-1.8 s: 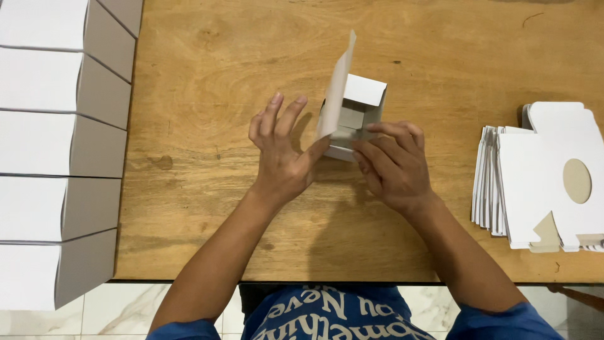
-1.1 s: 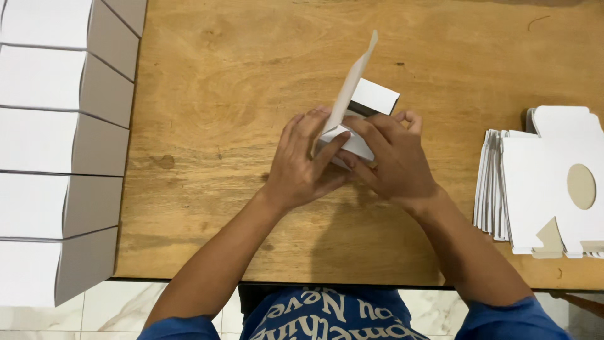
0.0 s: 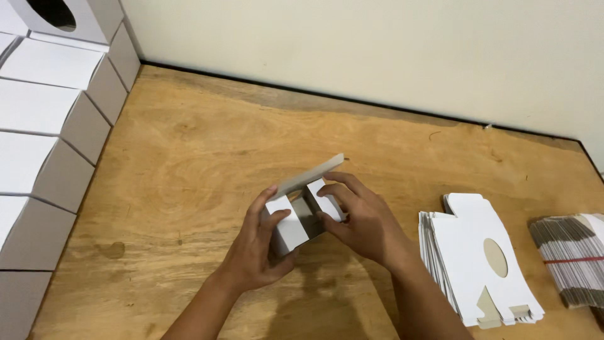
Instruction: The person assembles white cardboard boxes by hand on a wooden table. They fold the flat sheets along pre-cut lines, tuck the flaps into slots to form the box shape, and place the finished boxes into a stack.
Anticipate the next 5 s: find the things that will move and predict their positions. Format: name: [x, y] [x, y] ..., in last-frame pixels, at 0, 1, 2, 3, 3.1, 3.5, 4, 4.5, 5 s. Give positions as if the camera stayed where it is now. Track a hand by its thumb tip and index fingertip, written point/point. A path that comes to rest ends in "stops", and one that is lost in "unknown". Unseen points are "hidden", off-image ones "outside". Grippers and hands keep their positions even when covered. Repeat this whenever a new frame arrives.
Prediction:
white cardboard box with oval window: [302, 210] [304, 203] [302, 196] [313, 204] [312, 202] [312, 203] [308, 202] [316, 213] [313, 215]
left hand: [297, 251]/[290, 213] [286, 227]/[283, 193] [296, 224]/[298, 221] [299, 237]/[283, 188] [300, 237]/[283, 187] [300, 237]/[284, 190] [297, 230]/[298, 209] [303, 240]/[302, 206] [300, 238]/[287, 200]
right hand: [322, 216]/[322, 199] [323, 243]/[318, 212] [316, 214]/[312, 210] [314, 232]/[314, 214] [316, 224]/[316, 211] [319, 224]/[318, 203] [320, 214]/[321, 197] [337, 188]/[330, 183] [329, 223]/[317, 204]

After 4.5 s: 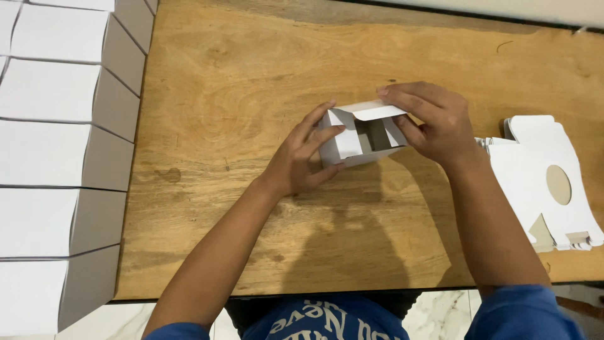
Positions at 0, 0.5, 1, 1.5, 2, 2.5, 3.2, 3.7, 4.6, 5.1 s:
white cardboard box with oval window: [362, 134] [359, 136] [360, 133] [359, 133] [361, 133] [360, 131] [346, 149] [341, 143] [303, 122] outside
left hand: [347, 164]/[347, 128] [345, 161]/[331, 121] [359, 162]/[335, 123] [357, 163]/[342, 124] [359, 167]/[368, 147] [357, 164]/[362, 154] [360, 181]/[364, 181] [352, 190]/[338, 118] [329, 150]/[295, 99] [239, 3]/outside
right hand: [388, 105]/[380, 99] [378, 143]/[365, 123] [366, 157]/[363, 151] [364, 160]/[362, 157] [376, 159]/[372, 150] [377, 163]/[379, 153] [412, 173]/[394, 142] [378, 157]/[385, 142] [335, 172]/[337, 137] [231, 46]/outside

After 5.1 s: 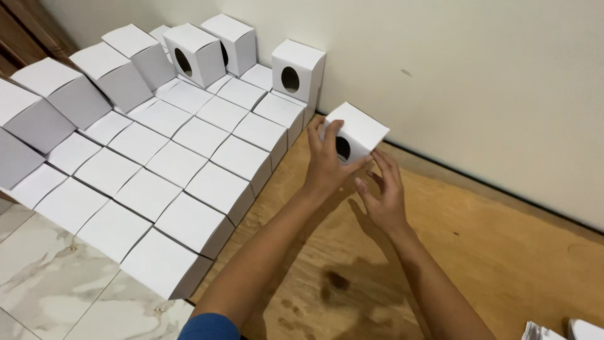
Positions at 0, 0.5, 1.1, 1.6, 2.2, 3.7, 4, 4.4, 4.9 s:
white cardboard box with oval window: [352, 133] [336, 89] [303, 76] [290, 70] stops
white cardboard box blank with oval window: [580, 332] [580, 332] [580, 332] [580, 332] [580, 332] [580, 332] outside outside [547, 316]
left hand: [370, 162]/[342, 123] [353, 101]/[329, 81] [316, 97]/[303, 85] [306, 97]/[298, 86] [390, 185]/[389, 165] outside outside outside [572, 312]/[580, 298]
right hand: [355, 179]/[372, 151] [345, 123]/[357, 95] [319, 115]/[320, 86] [300, 115]/[304, 85] [375, 186]/[381, 157] outside outside outside outside

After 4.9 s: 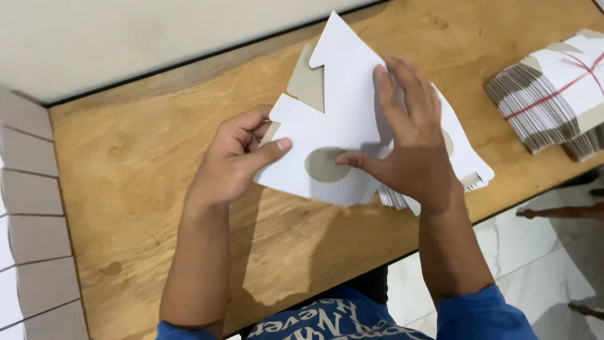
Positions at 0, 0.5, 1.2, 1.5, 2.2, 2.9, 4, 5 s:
white cardboard box blank with oval window: [338, 127] [264, 121] [268, 179] [275, 200] [280, 212] [266, 206] [318, 173] [316, 187]
left hand: [289, 144]/[295, 121] [224, 156]/[211, 103] [222, 223]/[156, 178] [251, 234]/[215, 184] [242, 252]/[244, 208] [230, 230]/[211, 196] [308, 187]/[293, 150] [301, 197]/[281, 168]
right hand: [334, 158]/[378, 72] [258, 145]/[287, 64] [258, 217]/[283, 149] [269, 228]/[280, 170] [264, 256]/[255, 185] [266, 240]/[251, 240] [321, 183]/[319, 175] [316, 179]/[309, 157]

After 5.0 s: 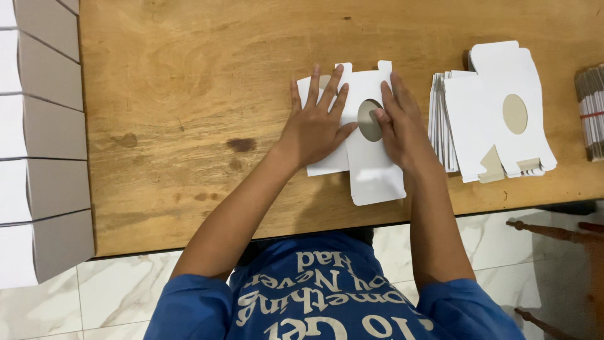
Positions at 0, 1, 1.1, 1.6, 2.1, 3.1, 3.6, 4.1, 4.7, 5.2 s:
white cardboard box blank with oval window: [357, 127] [355, 129] [356, 129] [354, 130] [352, 130] [357, 124] [363, 99] [400, 43] [435, 13] [412, 22]
left hand: [359, 125]/[347, 85] [357, 139]/[358, 104] [357, 139]/[360, 101] [356, 138]/[353, 95] [317, 110]/[325, 88] [319, 157]/[332, 93] [350, 95]/[338, 41] outside [386, 99]/outside [372, 103]/outside
right hand: [380, 111]/[382, 83] [375, 118]/[377, 93] [385, 91]/[382, 82] [391, 128]/[384, 118] [391, 137]/[384, 128] [383, 134]/[392, 111] [394, 94]/[423, 31] [443, 67]/outside [425, 106]/outside [403, 100]/outside

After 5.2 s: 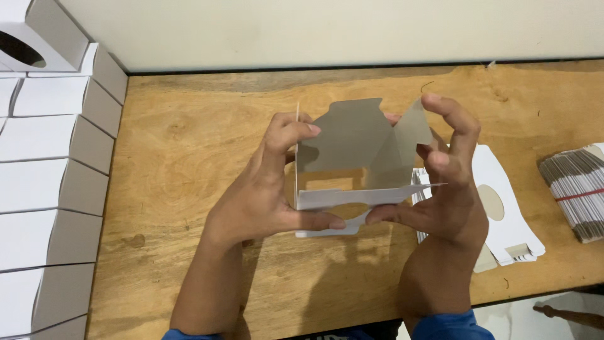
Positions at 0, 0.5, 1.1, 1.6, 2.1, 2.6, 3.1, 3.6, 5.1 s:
white cardboard box blank with oval window: [361, 170] [346, 168] [339, 174] [338, 156] [352, 143] [343, 127] [334, 130] [335, 136] [314, 94]
left hand: [341, 224]/[319, 131] [343, 214]/[300, 121] [352, 200]/[297, 122] [348, 203]/[298, 120] [358, 182]/[322, 173] [343, 162]/[316, 164] [327, 155]/[298, 164] [334, 163]/[308, 165] [302, 120]/[269, 115]
right hand: [370, 215]/[434, 159] [355, 182]/[370, 155] [355, 175]/[357, 148] [348, 177]/[345, 160] [353, 166]/[355, 177] [346, 148]/[342, 155] [356, 153]/[355, 156] [341, 161]/[345, 159] [320, 173]/[304, 164]

